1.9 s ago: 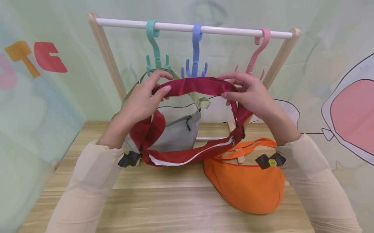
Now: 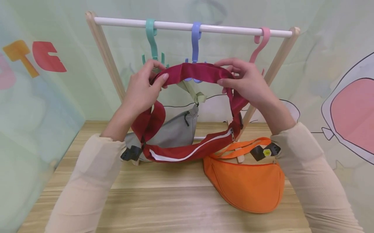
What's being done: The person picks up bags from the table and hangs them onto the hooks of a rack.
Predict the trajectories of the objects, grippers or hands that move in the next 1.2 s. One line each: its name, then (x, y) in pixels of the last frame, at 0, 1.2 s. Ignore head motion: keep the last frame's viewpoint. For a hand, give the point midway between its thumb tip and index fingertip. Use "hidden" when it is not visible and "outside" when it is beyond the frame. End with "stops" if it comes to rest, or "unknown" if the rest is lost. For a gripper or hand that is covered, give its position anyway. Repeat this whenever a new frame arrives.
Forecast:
left hand: (160, 74) (165, 67)

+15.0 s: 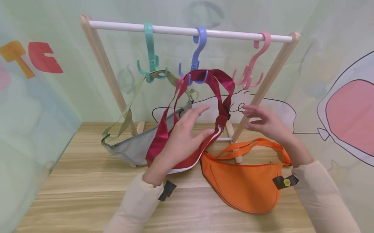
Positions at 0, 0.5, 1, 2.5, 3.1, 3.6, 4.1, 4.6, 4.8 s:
left hand: (204, 119) (207, 128) (209, 137) (216, 156) (214, 161) (216, 161) stops
right hand: (235, 117) (234, 127) (235, 134) (236, 148) (237, 150) stops

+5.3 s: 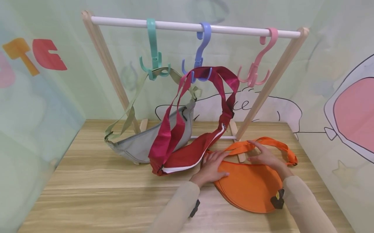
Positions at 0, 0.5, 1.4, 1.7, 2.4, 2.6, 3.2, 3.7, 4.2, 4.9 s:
right hand: (239, 149) (239, 148) (236, 149) (236, 149) (238, 152) (239, 153) (243, 159) (246, 162) (246, 165) (247, 166)

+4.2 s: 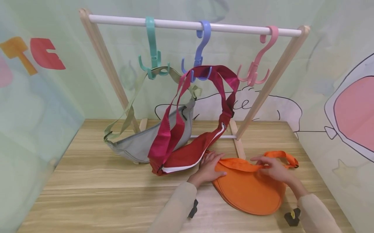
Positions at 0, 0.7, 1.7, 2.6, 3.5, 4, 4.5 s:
left hand: (218, 162) (219, 163) (224, 162) (224, 157) (224, 154) (224, 150) (225, 148)
right hand: (246, 165) (247, 165) (250, 163) (254, 159) (255, 155) (255, 151) (255, 148)

